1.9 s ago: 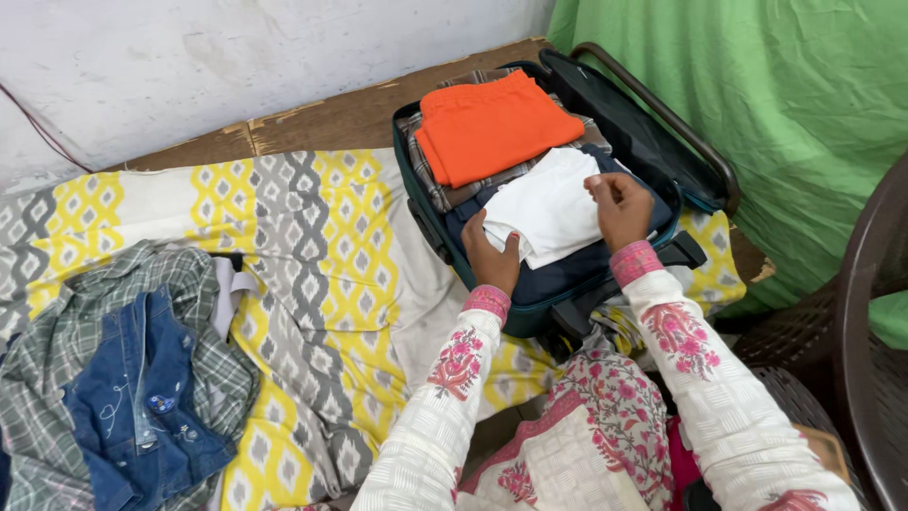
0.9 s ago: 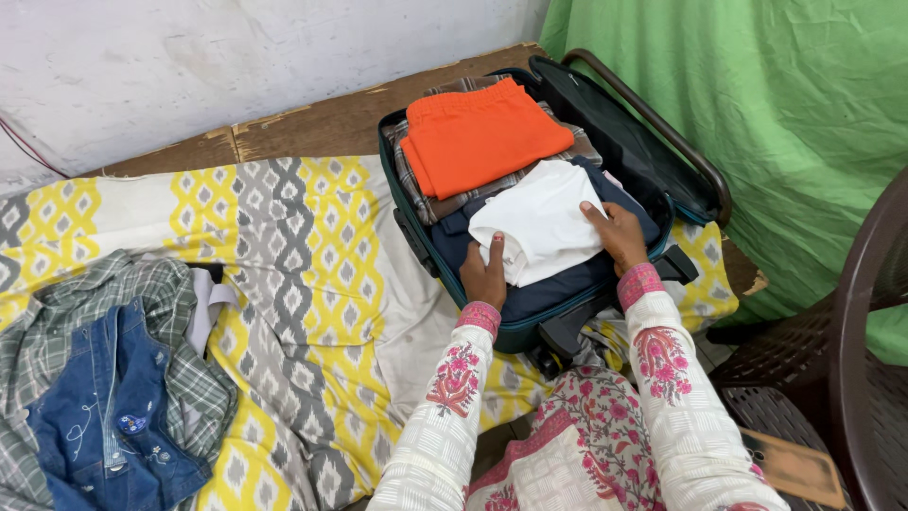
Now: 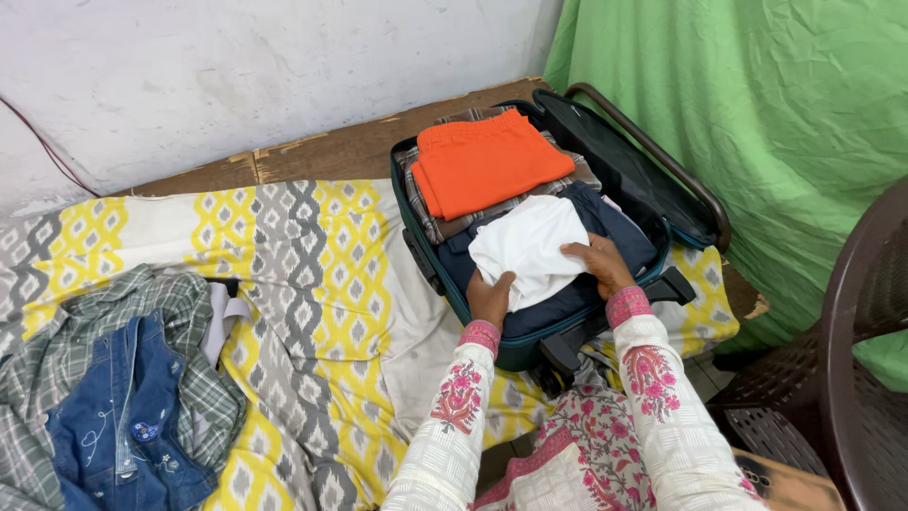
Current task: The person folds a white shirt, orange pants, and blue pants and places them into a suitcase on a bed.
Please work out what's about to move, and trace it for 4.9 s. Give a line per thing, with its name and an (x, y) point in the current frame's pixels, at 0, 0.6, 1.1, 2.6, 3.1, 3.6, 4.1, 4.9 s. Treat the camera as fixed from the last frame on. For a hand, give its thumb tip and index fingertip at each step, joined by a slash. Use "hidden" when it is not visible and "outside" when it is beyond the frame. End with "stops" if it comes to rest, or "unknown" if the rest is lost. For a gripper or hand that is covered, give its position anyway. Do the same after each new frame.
white long-sleeved shirt: (531, 250) (522, 249) (419, 352) (371, 418) (374, 419) (365, 391) (370, 378) (364, 386)
left hand: (512, 272)/(499, 263) (501, 287)/(490, 268) (403, 399)/(388, 374) (387, 461)/(364, 454) (342, 441)/(335, 429) (366, 444)/(333, 414) (374, 446)/(347, 417) (393, 469)/(372, 425)
right hand: (563, 246)/(562, 237) (548, 260)/(555, 241) (458, 349)/(456, 318) (408, 480)/(374, 433) (418, 437)/(395, 432) (363, 311)/(364, 307) (389, 373)/(391, 344) (411, 432)/(410, 399)

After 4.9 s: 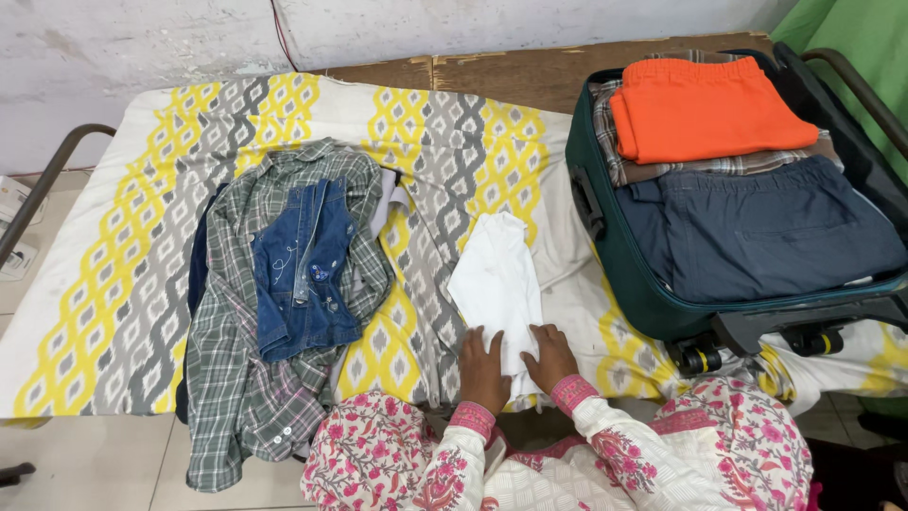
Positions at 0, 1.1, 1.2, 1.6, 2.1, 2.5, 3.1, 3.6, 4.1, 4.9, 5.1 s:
white long-sleeved shirt: (498, 298) (498, 302) (498, 302) (504, 302) (502, 300) (507, 299) (507, 297) (505, 295) (506, 293) (503, 323) (504, 322)
left hand: (505, 378)/(498, 333) (492, 343)/(498, 340) (491, 343)/(496, 341) (417, 326)/(419, 318) (387, 332)/(368, 333) (492, 361)/(471, 351) (525, 356)/(518, 356) (507, 354)/(507, 354) (514, 353)/(505, 352) (439, 350)/(428, 355) (426, 321)/(422, 316)
right hand: (524, 354)/(531, 325) (505, 352)/(505, 338) (510, 348)/(508, 340) (573, 302)/(567, 303) (577, 310)/(602, 274) (538, 329)/(546, 309) (535, 338)/(534, 341) (524, 358)/(520, 345) (537, 346)/(534, 337) (568, 347)/(577, 342) (577, 313)/(584, 299)

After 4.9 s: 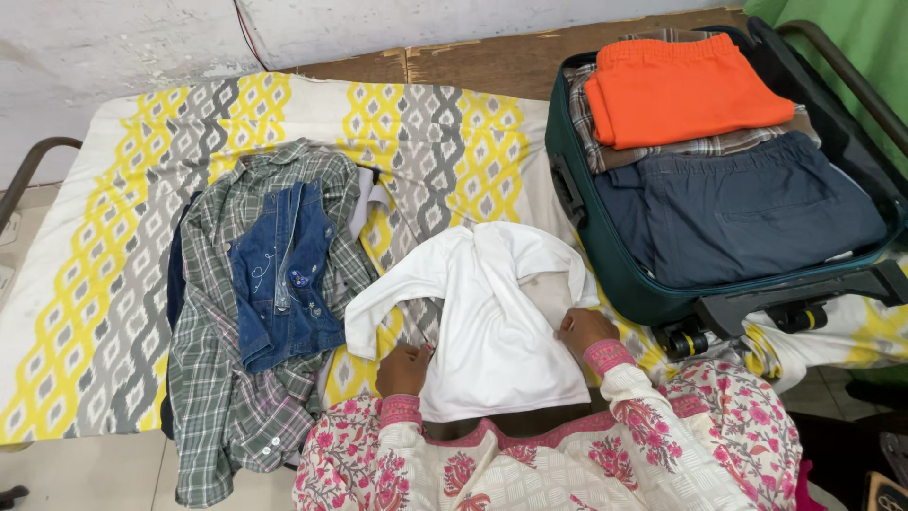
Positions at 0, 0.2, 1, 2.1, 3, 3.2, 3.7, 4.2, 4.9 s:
white long-sleeved shirt: (491, 318) (491, 317) (471, 300) (476, 309) stops
left hand: (427, 349)/(416, 354) (411, 321)/(407, 316) (392, 242)/(374, 223) (432, 369)/(416, 361) (424, 378)/(408, 368) (430, 371)/(408, 361) (435, 393)/(410, 383) (396, 327)/(377, 318) (389, 320)/(369, 305)
right hand: (557, 338)/(565, 332) (564, 304)/(570, 289) (573, 275)/(592, 235) (530, 259)/(530, 239) (555, 275)/(565, 234) (541, 310)/(553, 276) (552, 371)/(559, 355) (558, 314)/(563, 287) (565, 299)/(571, 277)

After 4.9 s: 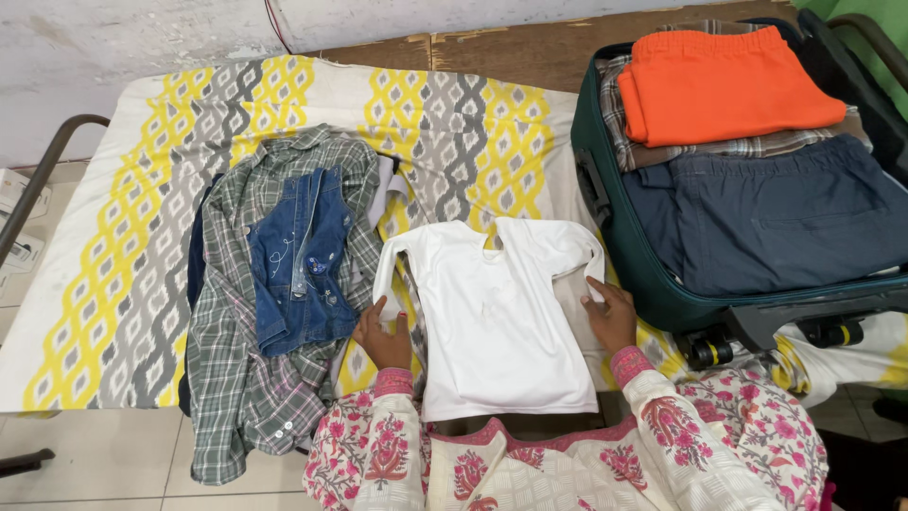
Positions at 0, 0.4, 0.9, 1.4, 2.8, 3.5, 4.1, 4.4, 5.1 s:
white long-sleeved shirt: (492, 312) (495, 319) (495, 324) (495, 324) (498, 315) (500, 321) (494, 323) (496, 324) (485, 335)
left hand: (403, 317)/(384, 301) (455, 361)/(442, 344) (458, 354)/(427, 330) (466, 362)/(428, 346) (466, 372)/(445, 374) (499, 366)/(495, 363) (445, 304)/(422, 281) (465, 289)/(420, 255) (474, 258)/(467, 253)
right hand: (584, 302)/(591, 280) (548, 340)/(548, 321) (543, 323)/(565, 295) (532, 338)/(560, 315) (542, 348)/(561, 335) (507, 374)/(505, 357) (537, 295)/(549, 288) (514, 282)/(547, 228) (479, 269)/(483, 253)

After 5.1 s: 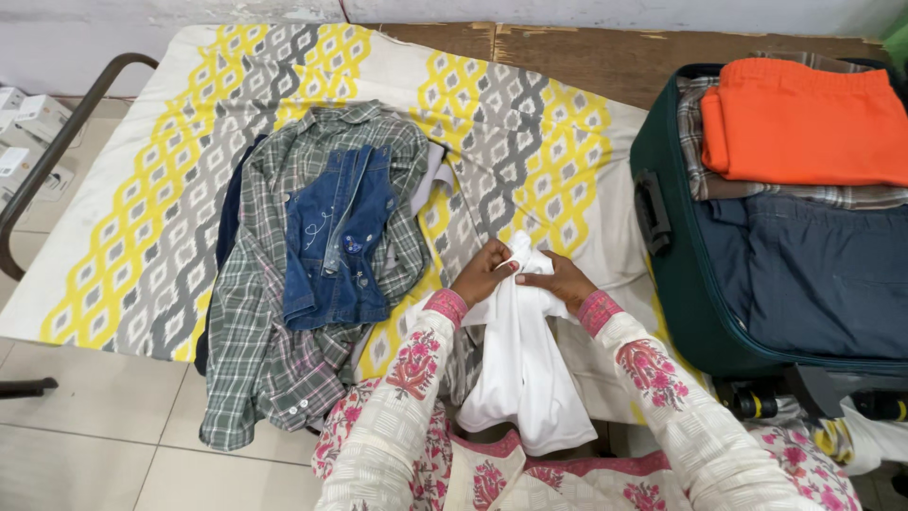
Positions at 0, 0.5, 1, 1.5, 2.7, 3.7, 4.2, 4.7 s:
white long-sleeved shirt: (521, 348) (436, 263) (333, 233) (334, 237) (315, 246) stops
folded orange pants: (804, 124) (804, 124) (804, 124) (804, 124) (804, 124) (804, 124) (804, 124) (775, 109)
left hand: (514, 264)/(506, 258) (442, 340)/(458, 295) (320, 302)/(315, 282) (357, 319)/(332, 273) (534, 305)/(524, 308) (762, 258)/(759, 209) (707, 145)/(701, 165) (722, 133)/(714, 159)
right hand: (520, 277)/(525, 261) (414, 207)/(411, 195) (342, 145)/(349, 132) (369, 295)/(357, 250) (578, 278)/(579, 275) (833, 178)/(820, 170) (834, 191)/(827, 178) (848, 185)/(828, 176)

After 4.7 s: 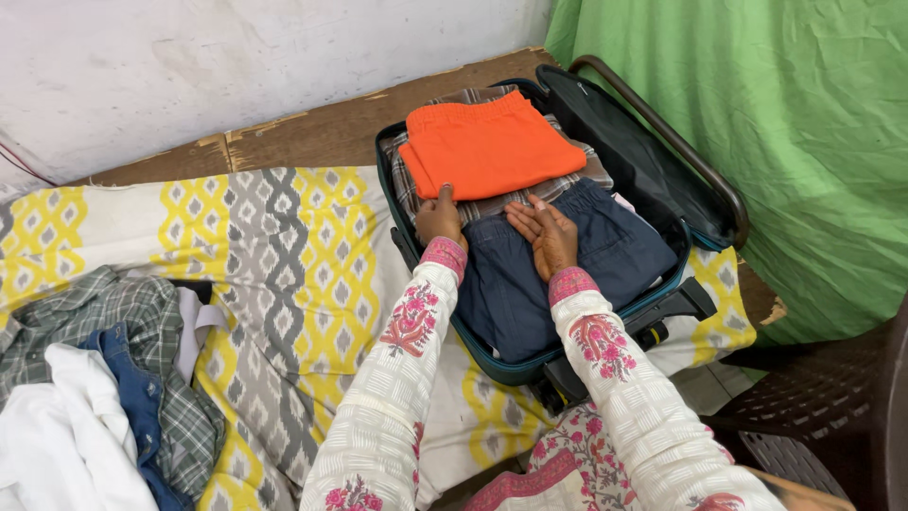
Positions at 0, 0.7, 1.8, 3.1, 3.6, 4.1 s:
folded orange pants: (488, 145) (486, 209) (484, 231) (370, 389) (370, 389) (374, 398)
left hand: (446, 184)/(453, 206) (434, 276)/(431, 290) (439, 278)/(415, 271) (288, 474)/(264, 455) (296, 469)/(277, 462) (343, 499)/(333, 470)
right hand: (540, 202)/(531, 195) (618, 195)/(557, 182) (536, 246)/(546, 209) (410, 405)/(420, 362) (413, 436)/(440, 408) (430, 406)/(421, 383)

